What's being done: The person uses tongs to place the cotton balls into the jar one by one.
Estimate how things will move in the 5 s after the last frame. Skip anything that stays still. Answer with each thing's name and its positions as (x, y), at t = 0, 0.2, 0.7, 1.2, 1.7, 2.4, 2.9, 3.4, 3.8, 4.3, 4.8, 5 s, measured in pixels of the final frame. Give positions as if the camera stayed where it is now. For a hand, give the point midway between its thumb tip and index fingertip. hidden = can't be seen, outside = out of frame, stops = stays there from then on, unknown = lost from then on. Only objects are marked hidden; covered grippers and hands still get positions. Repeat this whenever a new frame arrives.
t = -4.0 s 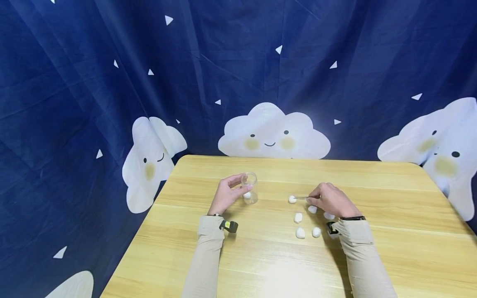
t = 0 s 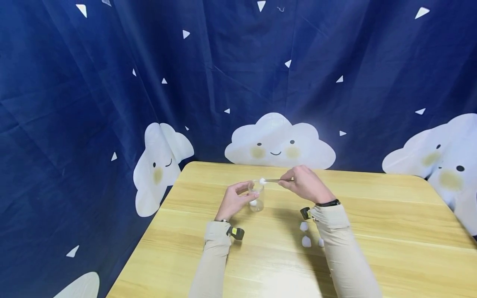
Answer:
metal tongs: (275, 180) (272, 181) (270, 182) (270, 182) (270, 182) (270, 180) (269, 181) (274, 180) (284, 179) (299, 181) (310, 185) (315, 191)
white cotton ball: (263, 181) (260, 182) (258, 183) (257, 183) (257, 183) (258, 182) (260, 202) stops
right hand: (279, 184) (276, 185) (274, 186) (274, 186) (273, 186) (273, 186) (273, 186) (277, 184) (287, 186) (306, 190) (312, 192) (316, 197)

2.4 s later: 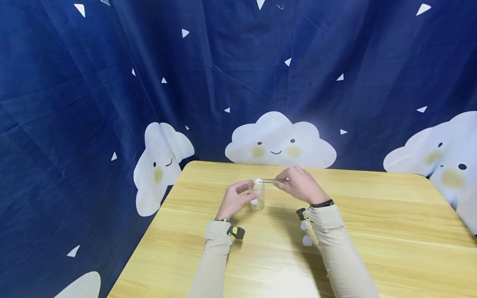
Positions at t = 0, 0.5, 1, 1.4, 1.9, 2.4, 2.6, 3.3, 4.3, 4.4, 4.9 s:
metal tongs: (270, 180) (269, 180) (274, 179) (284, 178) (299, 180) (310, 184) (315, 190) (328, 204) (329, 216) stops
white cotton ball: (258, 181) (260, 201) stops
right hand: (273, 185) (273, 185) (277, 183) (288, 185) (306, 189) (312, 192) (316, 196) (330, 212) (331, 224) stops

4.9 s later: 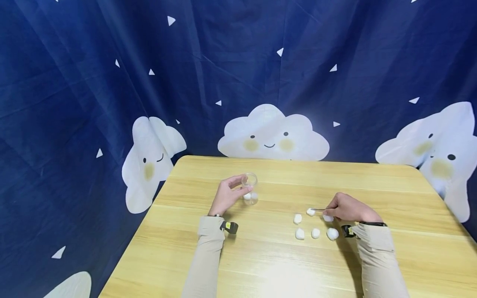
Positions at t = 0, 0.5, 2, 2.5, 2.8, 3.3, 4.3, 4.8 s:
metal tongs: (321, 209) (320, 207) (303, 187) (294, 179) (287, 174) (278, 170) (261, 173) (260, 173)
white cotton ball: (311, 212) (309, 210) (292, 188) (283, 180) (276, 175) (266, 171) (250, 174) (250, 174)
right hand: (324, 217) (324, 214) (305, 194) (296, 186) (289, 180) (278, 175) (262, 178) (261, 178)

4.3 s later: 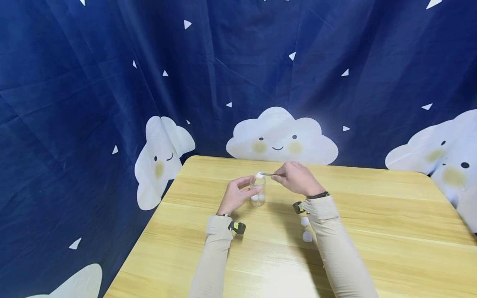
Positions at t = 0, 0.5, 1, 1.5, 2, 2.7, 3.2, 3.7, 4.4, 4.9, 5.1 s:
metal tongs: (270, 175) (269, 174) (269, 174) (272, 174) (276, 174) (287, 177) (301, 181) (314, 185) (333, 197) (341, 207) (342, 211)
white cotton ball: (259, 175) (259, 175) (258, 196) hidden hidden hidden hidden hidden hidden hidden hidden
right hand: (271, 180) (270, 179) (271, 182) (277, 182) (280, 182) (294, 186) (305, 189) (316, 192) (335, 206) (343, 215) (344, 218)

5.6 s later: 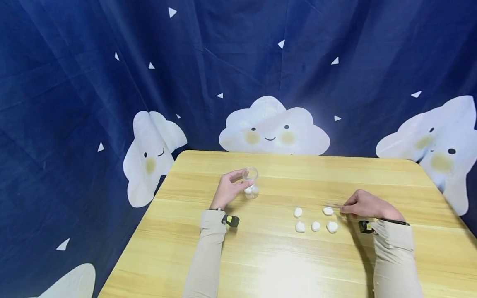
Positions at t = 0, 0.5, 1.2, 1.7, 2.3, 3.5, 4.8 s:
metal tongs: (337, 206) (339, 210) (338, 208) (337, 202) (336, 198) (329, 194) (303, 174)
white cotton ball: (328, 211) (328, 211) (327, 210) (327, 204) (326, 199) (318, 195) (292, 175)
right hand: (342, 214) (346, 217) (345, 216) (341, 210) (339, 205) (332, 202) (305, 180)

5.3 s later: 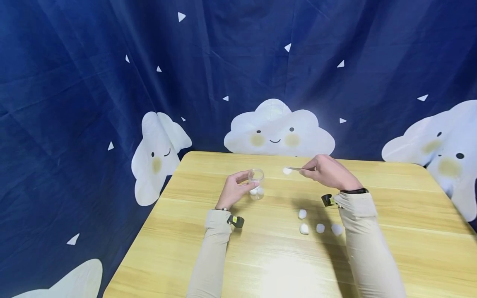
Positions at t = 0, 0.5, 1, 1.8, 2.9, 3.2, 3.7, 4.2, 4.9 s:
metal tongs: (298, 169) (287, 164) (275, 164) (267, 167) (269, 164) (279, 167) (290, 170) (300, 181) (310, 191)
white cotton ball: (287, 171) (276, 166) (264, 166) (257, 170) (256, 190) hidden hidden hidden hidden
right hand: (300, 175) (288, 170) (276, 170) (268, 174) (276, 171) (287, 173) (290, 176) (302, 189) (312, 201)

